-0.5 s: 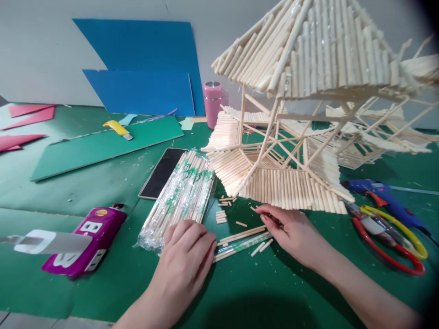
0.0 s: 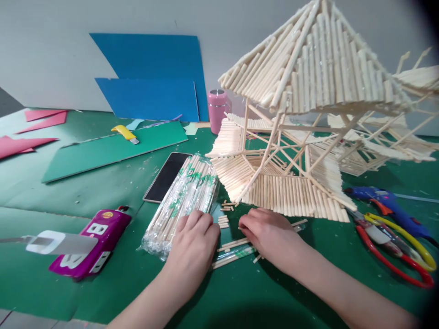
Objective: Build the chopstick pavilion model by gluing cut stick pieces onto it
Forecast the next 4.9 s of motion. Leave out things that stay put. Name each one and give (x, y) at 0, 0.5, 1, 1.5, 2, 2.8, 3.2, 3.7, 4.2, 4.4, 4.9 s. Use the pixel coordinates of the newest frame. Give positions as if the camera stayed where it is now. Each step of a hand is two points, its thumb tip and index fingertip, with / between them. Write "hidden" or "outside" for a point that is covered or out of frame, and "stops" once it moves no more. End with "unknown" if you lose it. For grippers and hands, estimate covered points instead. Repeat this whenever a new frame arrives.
left hand: (216, 233)/(218, 237) (219, 230)/(223, 231) (222, 235)/(223, 241) (223, 240)/(223, 248) (218, 230)/(219, 223) (218, 230)/(219, 227) (217, 231)/(219, 230) stops
right hand: (247, 227)/(244, 234) (249, 227)/(247, 233) (246, 227)/(247, 234) (227, 224)/(222, 223) (236, 225)/(230, 227) (235, 223)/(231, 225) (231, 223)/(229, 228) (233, 224)/(231, 227) (231, 222)/(231, 226) (235, 223)/(232, 227) (234, 225)/(229, 227)

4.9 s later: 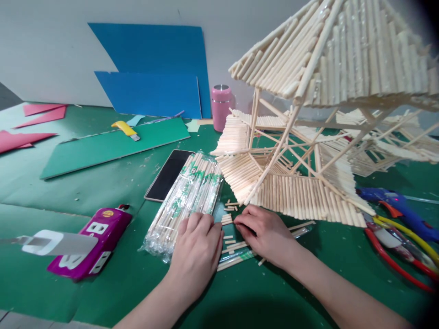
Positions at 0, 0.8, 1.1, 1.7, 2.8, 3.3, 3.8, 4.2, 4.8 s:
left hand: (222, 232)/(222, 231) (222, 231)/(222, 232) (223, 231)/(223, 226) (223, 232)/(223, 227) (221, 231)/(223, 226) (218, 230)/(224, 225) (225, 207)/(223, 213) (221, 209)/(219, 216) (222, 208)/(219, 217)

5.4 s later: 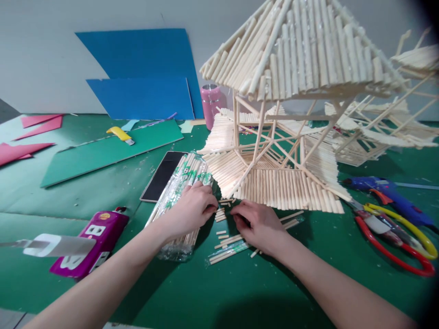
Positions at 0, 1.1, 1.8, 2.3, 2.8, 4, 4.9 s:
left hand: (214, 206)/(213, 214) (214, 207)/(213, 213) (215, 206)/(212, 214) (221, 236)/(220, 239) (221, 228)/(221, 231) (215, 228)/(215, 234) (216, 227)/(217, 228)
right hand: (238, 219)/(229, 216) (237, 219)/(229, 216) (239, 218)/(230, 216) (237, 218)/(230, 217) (236, 220)/(228, 217) (229, 223)/(228, 226) (231, 224)/(228, 226)

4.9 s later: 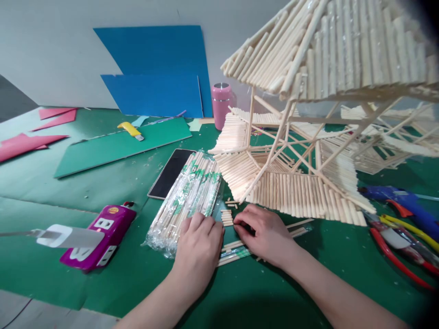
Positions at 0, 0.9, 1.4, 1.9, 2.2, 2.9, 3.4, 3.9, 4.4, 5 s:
left hand: (222, 228)/(223, 229) (219, 238)/(227, 223) (220, 233)/(227, 221) (219, 229)/(225, 220) (217, 214)/(219, 213) (221, 209)/(218, 214) (223, 205)/(219, 213) (217, 227)/(222, 218) stops
right hand: (238, 226)/(235, 228) (242, 226)/(236, 226) (242, 225)/(236, 225) (242, 225)/(236, 225) (243, 225)/(236, 224) (244, 225)/(236, 224) (244, 224)/(235, 220) (242, 224)/(232, 213) stops

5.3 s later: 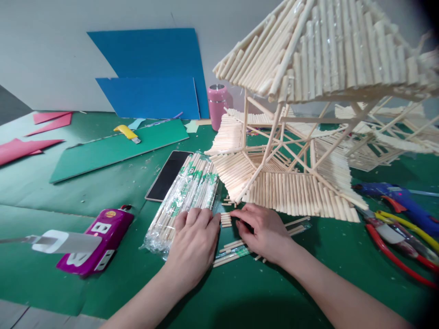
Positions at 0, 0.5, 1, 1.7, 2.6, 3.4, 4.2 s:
left hand: (216, 228)/(221, 217) (215, 226)/(223, 210) (214, 227)/(221, 214) (218, 235)/(222, 229) (220, 234)/(223, 229) (224, 224)/(225, 227) (224, 222)/(223, 227)
right hand: (240, 224)/(228, 215) (241, 222)/(230, 214) (241, 222)/(230, 214) (241, 223)/(232, 220) (241, 223)/(231, 219) (238, 223)/(232, 224) (239, 222)/(233, 224)

